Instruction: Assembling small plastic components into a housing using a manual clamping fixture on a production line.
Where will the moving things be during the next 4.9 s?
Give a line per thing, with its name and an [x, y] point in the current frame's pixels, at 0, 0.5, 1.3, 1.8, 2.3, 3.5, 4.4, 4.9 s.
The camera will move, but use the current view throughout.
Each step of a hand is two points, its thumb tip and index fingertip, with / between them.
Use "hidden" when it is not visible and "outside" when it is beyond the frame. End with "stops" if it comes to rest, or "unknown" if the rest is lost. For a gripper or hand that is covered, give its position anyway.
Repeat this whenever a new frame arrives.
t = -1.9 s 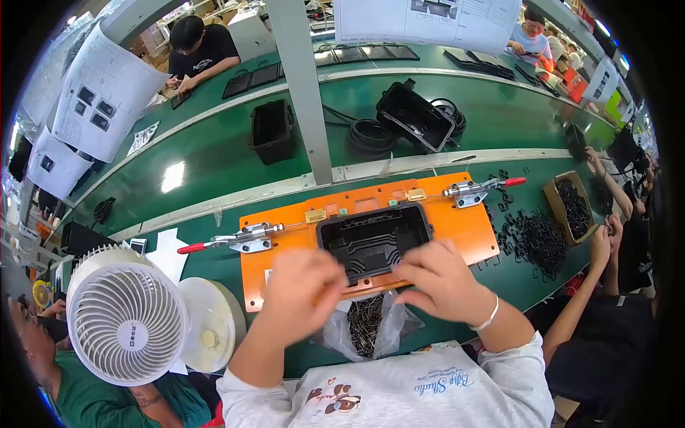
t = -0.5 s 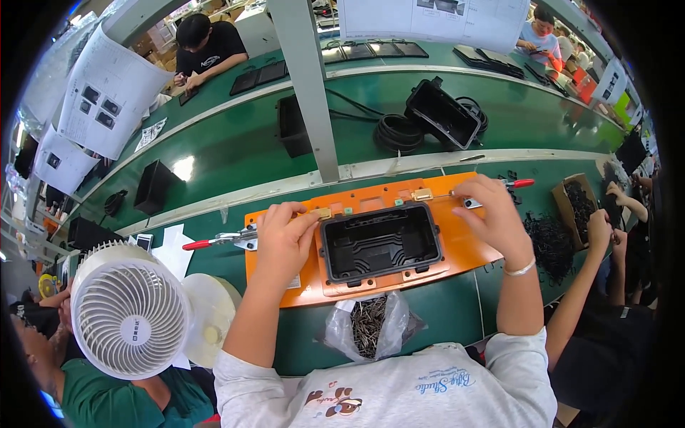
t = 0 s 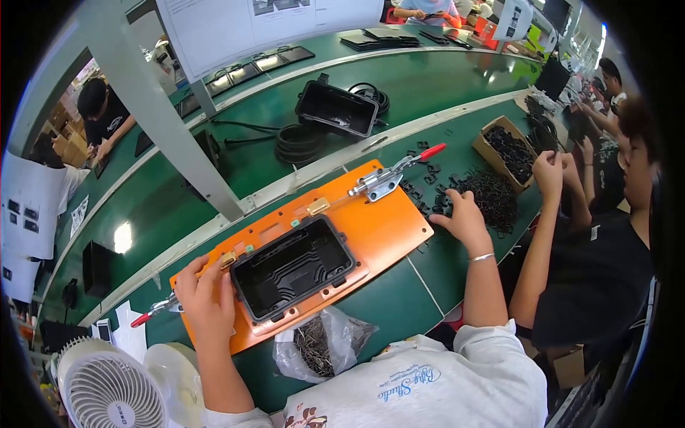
small black plastic latch: hidden [440, 195] [354, 315] [314, 298] [337, 228] [304, 212] stops
small black plastic latch: hidden hidden [348, 318] [270, 320] [262, 344] [233, 248] [244, 247] [241, 249]
left hand: [223, 278]/[217, 265] [215, 274]/[211, 267] [360, 333]/[336, 306] [284, 318]/[279, 295] [272, 339]/[255, 317] [239, 253]/[236, 245] [245, 251]/[239, 246] [320, 240]/[296, 203]
right hand: [436, 219]/[449, 193] [434, 198]/[437, 188] [365, 302]/[353, 288] [329, 298]/[311, 273] [339, 227]/[333, 205] [313, 217]/[310, 205] [422, 179]/[433, 159] [468, 126]/[451, 134]

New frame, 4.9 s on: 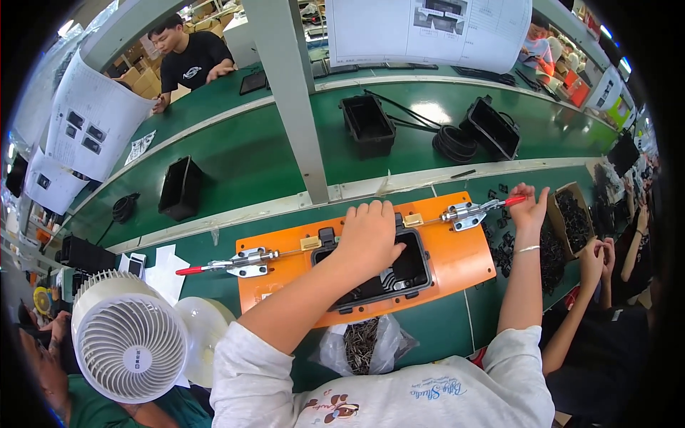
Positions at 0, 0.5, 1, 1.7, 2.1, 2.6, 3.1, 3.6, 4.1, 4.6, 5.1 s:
red-handled toggle clamp lever: [515, 200] [439, 190] [513, 200] stops
red-handled toggle clamp lever: [189, 271] [189, 271] [188, 274] [246, 235] [186, 252] [189, 254] [257, 244] [267, 245] [186, 272] stops
small black plastic latch: [398, 220] [398, 220] [398, 220] [398, 220] [398, 220] [398, 220] [398, 220] [398, 220] [398, 220] [398, 220] [442, 200]
small black plastic latch: [326, 235] [326, 235] [326, 235] [330, 237] [331, 238] [333, 236] [332, 237] [332, 237] [336, 233] [330, 237] [354, 242]
left hand: [396, 249]/[385, 208] [386, 249]/[377, 206] [182, 269]/[179, 269] [249, 216]/[242, 244] [176, 222]/[191, 248] [172, 225]/[191, 246] [256, 217]/[249, 244] [265, 218]/[256, 246] [210, 241]/[197, 241] [335, 276]/[311, 285] [355, 302]/[312, 322]
right hand: [546, 183]/[529, 186] [442, 184]/[459, 198] [351, 237]/[349, 204] [333, 258]/[327, 223] [333, 243]/[333, 230] [334, 237]/[339, 231] [334, 237]/[341, 232] [334, 239]/[338, 235] [340, 234]/[344, 227] [423, 254]/[436, 246] [451, 234]/[460, 233]

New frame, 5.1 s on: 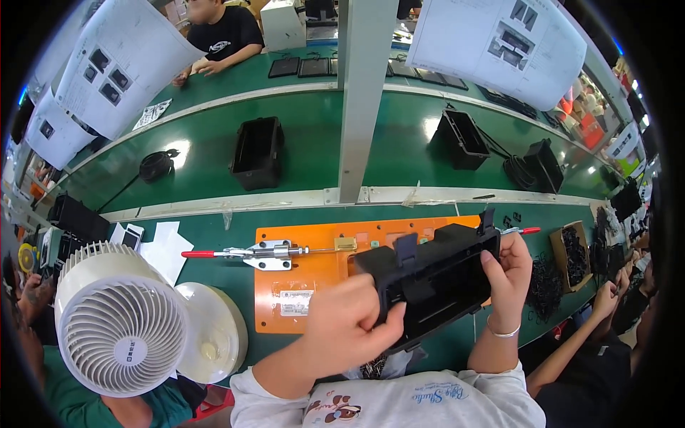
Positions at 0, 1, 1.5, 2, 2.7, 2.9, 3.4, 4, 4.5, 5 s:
black plastic housing: [430, 282] [484, 158] stops
black plastic housing: [460, 139] [465, 138] [498, 144] [392, 281] [403, 276] stops
small black plastic latch: hidden hidden hidden hidden hidden hidden [511, 256] [524, 250] [450, 271] [426, 280]
small black plastic latch: hidden hidden hidden hidden hidden hidden hidden [500, 281] [403, 292] [410, 302]
left hand: [401, 309]/[356, 326] [381, 281]/[361, 288] [397, 290]/[390, 266] [376, 276]/[369, 215] [337, 268]/[341, 226] [343, 265]/[344, 224] [340, 271]/[340, 229] [413, 311]/[418, 278] [390, 281]/[389, 254] [394, 290]/[399, 280]
right hand: [483, 253]/[492, 253] [462, 157]/[475, 143] [496, 187]/[503, 173] [447, 311]/[440, 302] [484, 263]/[488, 255] [502, 262]/[517, 250] [503, 257]/[512, 252] [535, 251]/[516, 237] [437, 283]/[444, 254] [418, 288]/[424, 277]

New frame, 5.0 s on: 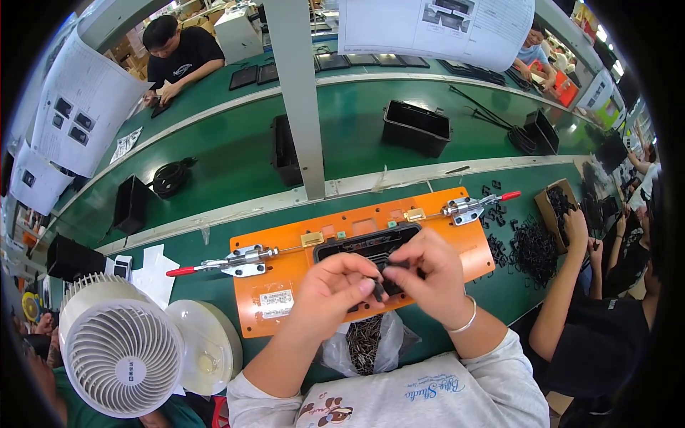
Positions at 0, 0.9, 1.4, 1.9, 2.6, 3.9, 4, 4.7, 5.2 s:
red-handled toggle clamp lever: [510, 196] [510, 196] [510, 196] [510, 196] [510, 196] [510, 196] [510, 196] [508, 195] [471, 172]
small black plastic latch: [397, 264] [409, 211] [403, 216] [398, 214] stops
small black plastic latch: [378, 289] [351, 277] [302, 255] [321, 234] [325, 229] stops
left hand: [364, 279]/[368, 268] [346, 277]/[346, 259] [303, 262]/[296, 239] [320, 235]/[322, 222] [323, 227]/[316, 206] [327, 294]/[324, 289] [310, 258]/[307, 253] [378, 235]/[366, 200] [399, 242]/[383, 205]
right hand: [392, 274]/[395, 261] [409, 215]/[407, 206] [398, 217]/[400, 212] [393, 261]/[397, 236] [381, 313]/[384, 297] [430, 225]/[435, 208] [441, 223]/[446, 203] [531, 182]/[513, 179] [474, 156]/[473, 179]

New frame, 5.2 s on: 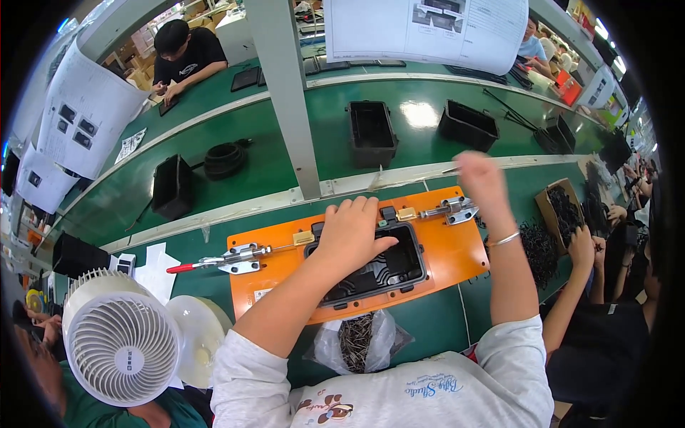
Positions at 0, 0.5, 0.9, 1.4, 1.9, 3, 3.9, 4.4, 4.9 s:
red-handled toggle clamp lever: [462, 171] [517, 174] [503, 195] stops
red-handled toggle clamp lever: [180, 269] [180, 269] [182, 269] [167, 256] [166, 258] [169, 257] [225, 238] [248, 238] [201, 238]
left hand: [390, 242]/[374, 205] [193, 257]/[182, 248] [159, 256]/[170, 251] [144, 234]/[160, 249] [143, 238]/[158, 251] [145, 236]/[159, 248] [240, 222]/[235, 242] [260, 224]/[252, 246] [214, 218]/[218, 244]
right hand: [462, 155]/[463, 178] [548, 137]/[541, 147] [323, 250]/[312, 203] [320, 251]/[318, 219] [323, 232]/[328, 221] [325, 230]/[332, 221] stops

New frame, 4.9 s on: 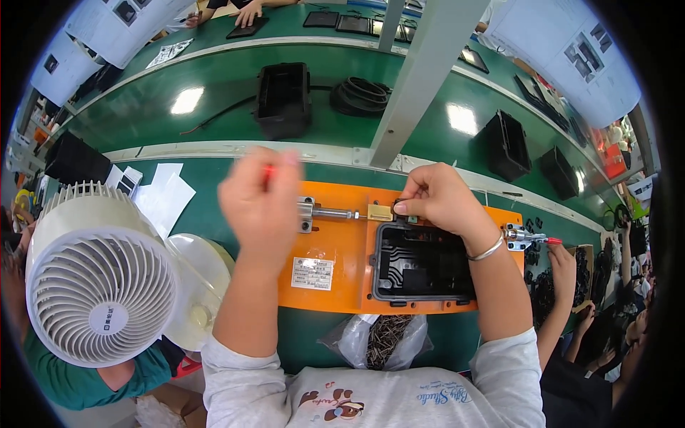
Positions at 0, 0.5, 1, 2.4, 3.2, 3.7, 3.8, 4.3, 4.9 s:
black plastic housing: [424, 264] [424, 264] [424, 264] [424, 264] [424, 261] [445, 262] [447, 259] [452, 253] [485, 136]
black plastic housing: [503, 146] [503, 146] [503, 146] [503, 146] [503, 146] [503, 146] [503, 146] [503, 146] [554, 161]
red-handled toggle clamp lever: [269, 172] [207, 198] [200, 198] [327, 190] [201, 201] stops
small black plastic latch: [466, 218] [466, 218] [466, 218] [466, 218] [466, 218] [513, 211] [521, 211] hidden hidden
small black plastic latch: [400, 208] [404, 207] [398, 207] [396, 212] [397, 208] [440, 233] [443, 231] hidden hidden
left hand: [290, 150]/[281, 185] [183, 188]/[201, 187] [213, 179]/[169, 189] [353, 170]/[330, 196] [383, 262]/[354, 261] [439, 316]/[401, 325] [434, 312]/[395, 322] [410, 234]/[387, 230] [406, 242]/[392, 233]
right hand: [396, 209]/[410, 207] [402, 203]/[415, 203] [395, 203]/[408, 202] [391, 205]/[405, 204] [469, 285]/[490, 286] [497, 266]/[516, 258] [503, 265]/[522, 253] [496, 336]/[515, 349] [536, 151]/[540, 151]

